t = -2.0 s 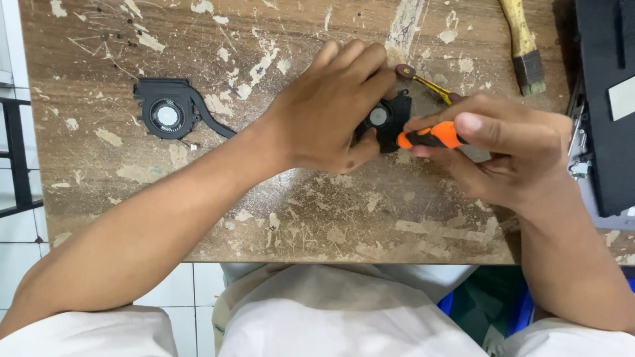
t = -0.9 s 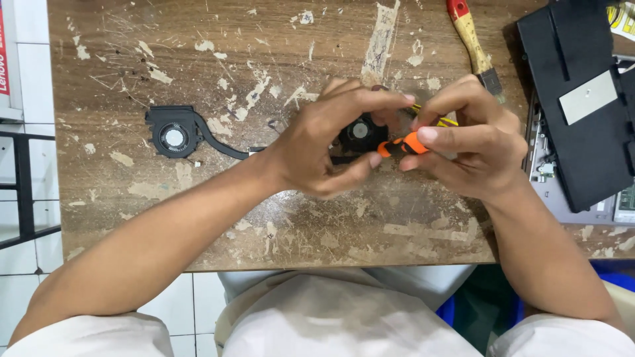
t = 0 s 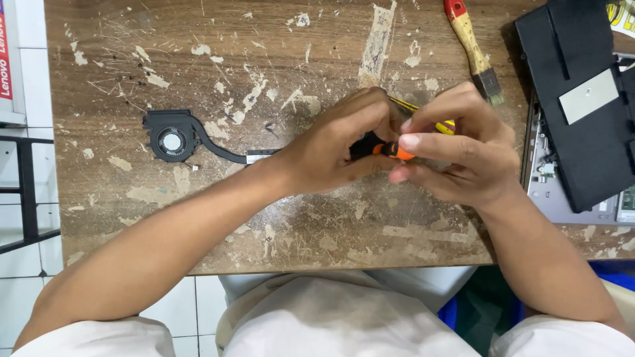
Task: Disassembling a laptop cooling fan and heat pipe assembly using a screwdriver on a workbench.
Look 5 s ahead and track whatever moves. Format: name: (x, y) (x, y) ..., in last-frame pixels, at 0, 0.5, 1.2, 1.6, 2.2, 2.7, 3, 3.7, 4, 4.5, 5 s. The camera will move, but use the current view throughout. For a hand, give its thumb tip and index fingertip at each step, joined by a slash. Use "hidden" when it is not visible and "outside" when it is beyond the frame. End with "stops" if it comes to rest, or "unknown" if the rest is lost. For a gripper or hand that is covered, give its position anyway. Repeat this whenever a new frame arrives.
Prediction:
orange and black screwdriver: (397, 151) (401, 148) (400, 147) (405, 145) (402, 147) (403, 138) (399, 147) (410, 145) (407, 146) (403, 147) (410, 149)
small laptop cooling fan: (363, 145) (360, 138) (361, 135) (359, 133) (358, 133) (356, 132) (358, 133) (358, 137) (359, 133) (359, 134) (358, 142)
left hand: (404, 164)/(385, 146) (395, 165)/(388, 141) (403, 172)/(382, 141) (402, 166)/(391, 144) (401, 169)/(392, 143) (399, 168)/(396, 136) (402, 174)/(382, 148) (399, 165)/(404, 151) (400, 170)/(393, 142) (401, 178)/(393, 143) (395, 164)/(413, 156)
right hand: (395, 173)/(406, 144) (395, 167)/(405, 134) (407, 153)/(408, 131) (399, 162)/(420, 137) (408, 152)/(414, 136) (411, 147)/(421, 119) (391, 164)/(406, 141) (410, 162)/(415, 122) (405, 154)/(420, 121) (404, 152)/(411, 130) (415, 154)/(420, 121)

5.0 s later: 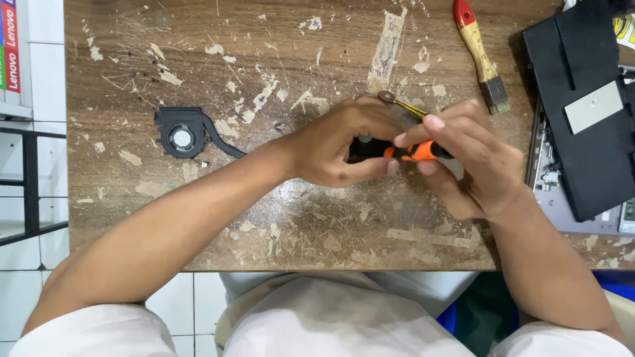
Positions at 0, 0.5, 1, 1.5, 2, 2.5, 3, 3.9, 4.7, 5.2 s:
orange and black screwdriver: (418, 152) (419, 139) (417, 154) (416, 148) (406, 145) (412, 140) (415, 133) (416, 136) (410, 148) (408, 148)
left hand: (402, 166)/(419, 159) (412, 170)/(404, 143) (407, 180)/(411, 148) (407, 176)/(403, 150) (406, 174)/(396, 144) (407, 167)/(392, 144) (397, 152)/(399, 143) (403, 160)/(395, 141) (402, 165)/(394, 147) (401, 171)/(395, 142)
right hand: (422, 157)/(428, 125) (424, 144)/(440, 110) (416, 164)/(424, 132) (411, 158)/(436, 124) (401, 154)/(416, 129) (400, 152)/(416, 123) (411, 144)/(414, 110) (406, 148)/(419, 99) (403, 154)/(407, 127) (409, 156)/(407, 145)

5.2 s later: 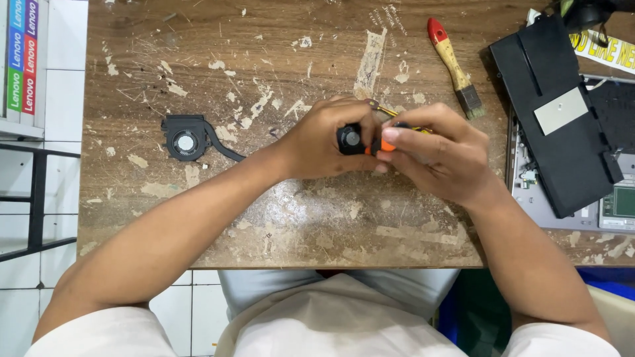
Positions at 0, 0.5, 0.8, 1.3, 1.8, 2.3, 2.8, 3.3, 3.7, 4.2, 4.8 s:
orange and black screwdriver: (386, 143) (386, 139) (385, 148) (386, 146) (389, 142) (423, 113) (450, 88) (445, 89) (444, 86) (436, 90) (426, 94)
left hand: (385, 168)/(379, 142) (385, 165)/(381, 145) (385, 164)/(376, 149) (386, 169)/(375, 148) (386, 172)/(378, 142) (360, 110)/(352, 124) (372, 143)/(361, 144) (374, 143)/(368, 143) (336, 85)/(333, 82) (319, 70)/(321, 72) (338, 77)/(341, 73)
right hand: (389, 151)/(384, 138) (385, 146)/(383, 123) (380, 152)/(380, 136) (380, 153)/(383, 127) (382, 151)/(380, 128) (420, 125)/(452, 75) (460, 70)/(498, 27) (452, 72)/(486, 32) (449, 71)/(488, 33) (444, 78)/(477, 43) (428, 85)/(465, 46)

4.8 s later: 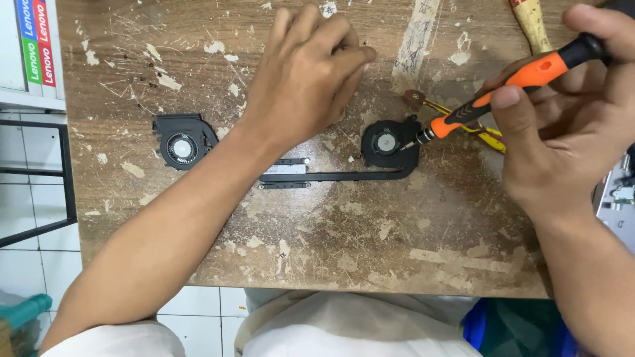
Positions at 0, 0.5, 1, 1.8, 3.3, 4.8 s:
orange and black screwdriver: (496, 94) (491, 101) (506, 97) (491, 100) (489, 104) (478, 109)
left hand: (368, 62)/(373, 56) (347, 63)/(368, 50) (357, 64)/(369, 60) (364, 61)/(356, 56) (355, 36)/(359, 28) (319, 43)/(383, 7)
right hand: (502, 82)/(576, 23) (493, 89)/(565, 29) (504, 88)/(585, 26) (489, 94)/(563, 31) (486, 98)/(554, 35) (458, 107)/(518, 55)

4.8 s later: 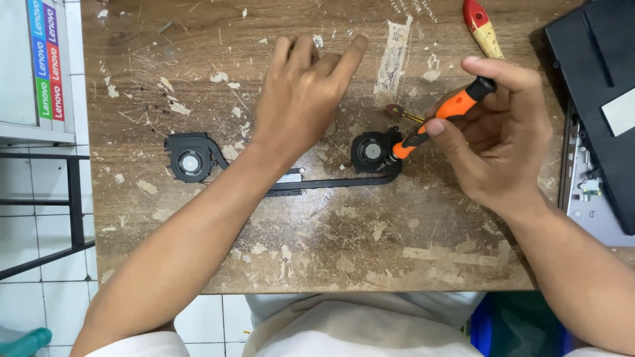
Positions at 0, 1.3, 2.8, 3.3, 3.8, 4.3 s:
orange and black screwdriver: (442, 116) (429, 147) (444, 142) (428, 193) stops
small laptop cooling fan: (372, 152) (375, 154) (378, 154) (372, 145) (371, 133) (379, 129)
black heat pipe assembly: (288, 184) (249, 176) (284, 213) stops
yellow toothbrush: (418, 119) (418, 119) (418, 119) (439, 117) (449, 101) (440, 101)
left hand: (309, 70)/(360, 38) (385, 191)/(381, 138) (381, 181)/(381, 134) (381, 171)/(370, 123) (379, 163)/(366, 116) (381, 138)/(389, 125)
right hand: (428, 116)/(469, 71) (413, 179)/(387, 126) (419, 143)/(415, 117) (419, 129)/(425, 104) (440, 98)/(439, 97) (447, 96)/(442, 111)

